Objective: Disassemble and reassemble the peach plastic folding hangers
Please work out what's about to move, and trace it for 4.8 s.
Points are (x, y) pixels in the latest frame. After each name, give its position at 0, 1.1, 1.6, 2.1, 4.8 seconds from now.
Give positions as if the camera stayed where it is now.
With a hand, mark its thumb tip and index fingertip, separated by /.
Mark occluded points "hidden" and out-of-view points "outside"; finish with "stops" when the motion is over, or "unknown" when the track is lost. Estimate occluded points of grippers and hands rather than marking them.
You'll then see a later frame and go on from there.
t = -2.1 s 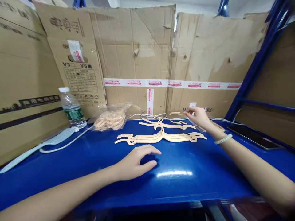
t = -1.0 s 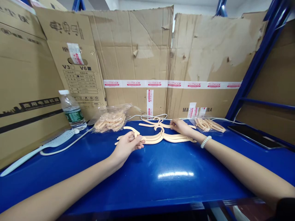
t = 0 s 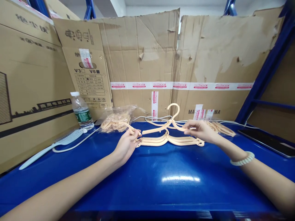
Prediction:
peach folding hanger: (170, 122) (172, 127) (171, 129) (171, 126) (171, 145)
peach hanger end piece: (130, 128) (136, 129) (135, 131) (130, 133) (131, 150)
left hand: (140, 131)/(137, 133) (143, 135)/(141, 135) (143, 138)/(139, 139) (140, 137)/(139, 136) unknown
right hand: (183, 132)/(182, 131) (184, 131)/(185, 131) (184, 134)/(183, 134) (185, 139)/(184, 139) (199, 218)/outside

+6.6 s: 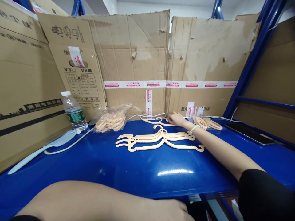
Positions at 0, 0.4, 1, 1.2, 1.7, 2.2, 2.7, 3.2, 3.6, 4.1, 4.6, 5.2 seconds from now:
peach folding hanger: (160, 123) (160, 123) (160, 123) (160, 123) (161, 120) (167, 122) (160, 127) (164, 128) (165, 130) (165, 133) (162, 134) (168, 120)
peach hanger end piece: (170, 118) (169, 108) (155, 124) (156, 125) (138, 121) (128, 128) (125, 130) (125, 132) (127, 132) (126, 134) (122, 135) (123, 126)
right hand: (166, 121)/(166, 118) (165, 105)/(165, 106) (155, 120)/(156, 121) (158, 117)/(157, 118) (164, 122)/(166, 122) (178, 126)/(179, 127) (175, 127)/(172, 129) (175, 133)/(172, 134) (175, 135)/(172, 136) (174, 136)/(171, 137) (172, 139)/(169, 141) (173, 133)/(173, 131)

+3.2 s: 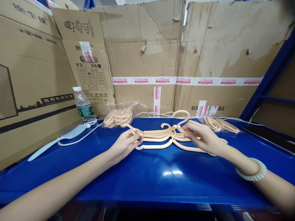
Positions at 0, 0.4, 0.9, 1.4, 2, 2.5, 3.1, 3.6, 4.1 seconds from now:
peach folding hanger: (173, 140) (173, 140) (173, 140) (173, 140) (173, 140) (173, 140) (170, 134) (169, 125) (169, 125)
peach folding hanger: (174, 128) (175, 130) (175, 133) (172, 134) (179, 119) (174, 143) (170, 138) (169, 127) (169, 127)
peach folding hanger: (171, 131) (171, 131) (171, 131) (171, 131) (171, 131) (171, 131) (171, 131) (169, 120) (169, 120)
peach folding hanger: (171, 135) (171, 135) (171, 135) (171, 135) (171, 135) (171, 135) (169, 132) (169, 123) (169, 123)
peach hanger end piece: (132, 129) (134, 129) (134, 131) (129, 132) (131, 123) (129, 154) (131, 142) (136, 130) (136, 131)
left hand: (142, 133)/(140, 133) (144, 134)/(141, 135) (144, 137)/(141, 138) (142, 139)/(136, 139) (156, 166)/(152, 170) (159, 184)/(167, 169) (159, 167)/(160, 145) (161, 148)/(160, 133) (160, 146)/(159, 132)
right hand: (186, 134)/(183, 135) (186, 136)/(183, 137) (186, 137)/(181, 138) (184, 140)/(179, 143) (184, 134)/(184, 132) (187, 156)/(189, 156) (183, 143)/(177, 133) (178, 133)/(175, 125) (178, 132)/(175, 125)

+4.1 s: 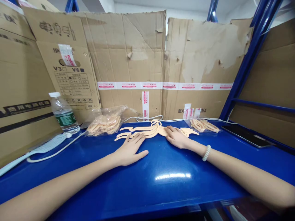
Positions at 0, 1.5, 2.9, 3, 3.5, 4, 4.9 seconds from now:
left hand: (148, 151)/(147, 137) (145, 149)/(150, 145) (144, 149)/(147, 151) stops
right hand: (166, 135)/(164, 128) (166, 136)/(163, 129) (168, 136)/(165, 133) (168, 136)/(165, 133) (169, 135)/(167, 134) (177, 133)/(174, 132) (179, 137)/(174, 131)

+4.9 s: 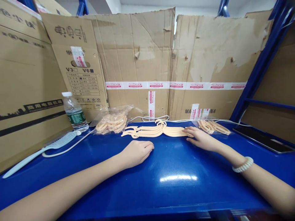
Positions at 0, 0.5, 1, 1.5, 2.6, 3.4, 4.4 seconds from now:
peach folding hanger: (163, 131) (163, 131) (163, 131) (163, 132) (162, 131) (160, 130) (159, 160)
peach hanger end piece: (131, 134) (131, 134) (131, 134) (131, 134) (139, 133) (139, 141) (150, 143)
left hand: (150, 149)/(153, 150) (150, 151)/(153, 152) (150, 151)/(153, 153) (153, 158)/(159, 158) (143, 149)/(143, 135) (144, 142)/(145, 143) (153, 151)/(147, 147)
right hand: (187, 138)/(182, 132) (187, 137)/(181, 133) (187, 136)/(181, 135) (183, 138)/(182, 137) (186, 138)/(182, 138) (187, 136)/(181, 130) (170, 160)/(162, 156)

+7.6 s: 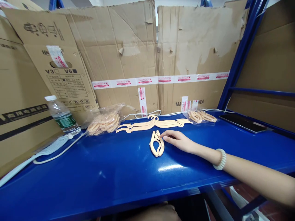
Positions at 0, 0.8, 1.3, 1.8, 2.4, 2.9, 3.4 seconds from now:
peach folding hanger: (157, 145) (157, 145) (157, 144) (155, 145) (148, 146) stops
left hand: outside (185, 208)/(184, 202) (195, 214)/(194, 205) unknown
right hand: (163, 137)/(160, 139) (163, 137)/(160, 139) (164, 138)/(161, 137) (160, 145)/(155, 144) (172, 129)/(167, 128) (174, 128)/(172, 127) (177, 124)/(177, 124)

